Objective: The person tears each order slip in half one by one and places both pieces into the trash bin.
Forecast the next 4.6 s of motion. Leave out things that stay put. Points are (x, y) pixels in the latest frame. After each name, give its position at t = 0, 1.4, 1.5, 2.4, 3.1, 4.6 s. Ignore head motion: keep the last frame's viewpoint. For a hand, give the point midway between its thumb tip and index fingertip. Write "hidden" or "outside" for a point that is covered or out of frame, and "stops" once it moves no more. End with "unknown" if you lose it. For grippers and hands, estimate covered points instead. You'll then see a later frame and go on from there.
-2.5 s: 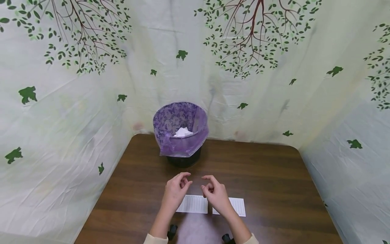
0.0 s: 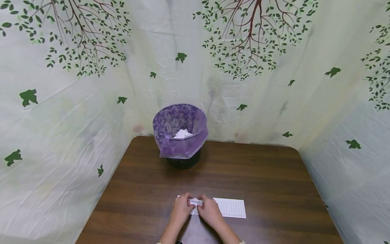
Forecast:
white printed order slip: (196, 205) (196, 202) (197, 200) (203, 185) (199, 178) (207, 174)
left hand: (188, 202) (190, 198) (191, 194) (197, 186) (201, 183) (197, 180)
right hand: (192, 202) (193, 200) (195, 198) (199, 186) (202, 184) (212, 177)

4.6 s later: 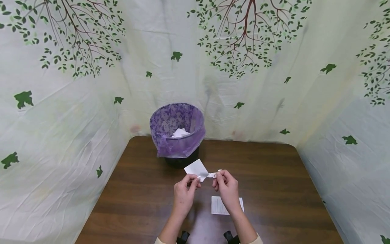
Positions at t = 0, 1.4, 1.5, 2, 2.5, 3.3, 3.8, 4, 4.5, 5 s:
white printed order slip: (204, 173) (188, 170) (187, 166) (173, 140) (165, 126) (164, 125) hidden hidden hidden hidden
left hand: (194, 179) (186, 176) (185, 173) (171, 148) (165, 133) (168, 130) (168, 128) (168, 129) (171, 133) (184, 144)
right hand: (210, 175) (215, 169) (213, 165) (204, 142) (189, 128) (179, 128) (179, 128) (179, 127) (187, 131) (202, 140)

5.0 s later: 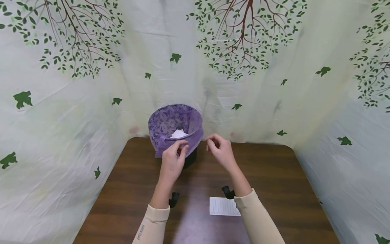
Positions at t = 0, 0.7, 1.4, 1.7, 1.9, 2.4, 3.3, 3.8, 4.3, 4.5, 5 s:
left hand: (183, 145) (204, 166) (213, 184) (215, 190) (217, 192) (218, 197) (219, 201) (219, 205) (219, 202) (218, 201) (215, 192)
right hand: (201, 141) (213, 164) (221, 183) (221, 188) (223, 190) (223, 197) (222, 201) (222, 201) (222, 203) (221, 202) (217, 193)

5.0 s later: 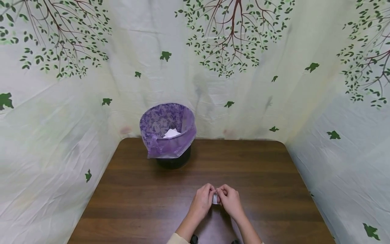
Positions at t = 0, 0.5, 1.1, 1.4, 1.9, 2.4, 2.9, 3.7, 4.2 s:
white printed order slip: (216, 198) (212, 193) (210, 188) (211, 184) (209, 181) (200, 184) (196, 180) (172, 139) (167, 131)
left hand: (209, 190) (205, 186) (201, 181) (201, 180) (196, 179) (189, 177) (186, 173) (161, 135) (155, 126)
right hand: (211, 191) (208, 187) (208, 180) (211, 176) (215, 174) (222, 174) (217, 171) (186, 133) (173, 125)

